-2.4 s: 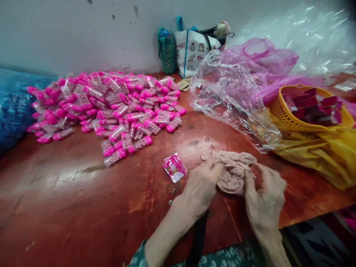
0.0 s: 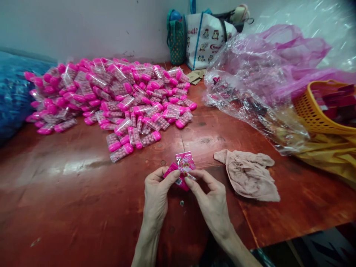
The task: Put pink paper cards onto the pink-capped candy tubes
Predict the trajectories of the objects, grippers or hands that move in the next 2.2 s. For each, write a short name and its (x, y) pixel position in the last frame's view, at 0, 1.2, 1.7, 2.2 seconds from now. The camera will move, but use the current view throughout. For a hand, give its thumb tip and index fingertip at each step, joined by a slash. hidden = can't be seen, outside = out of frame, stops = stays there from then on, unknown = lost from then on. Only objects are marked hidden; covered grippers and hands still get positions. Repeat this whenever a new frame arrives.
pink printed paper card: (177, 177) (165, 170) (164, 170) (147, 170)
left hand: (179, 172)/(177, 176) (162, 166)/(161, 162) (160, 167)/(159, 163) (145, 164)/(142, 163)
right hand: (187, 181)/(188, 176) (187, 177)/(181, 173) (184, 180)/(177, 179) (181, 180)/(176, 181)

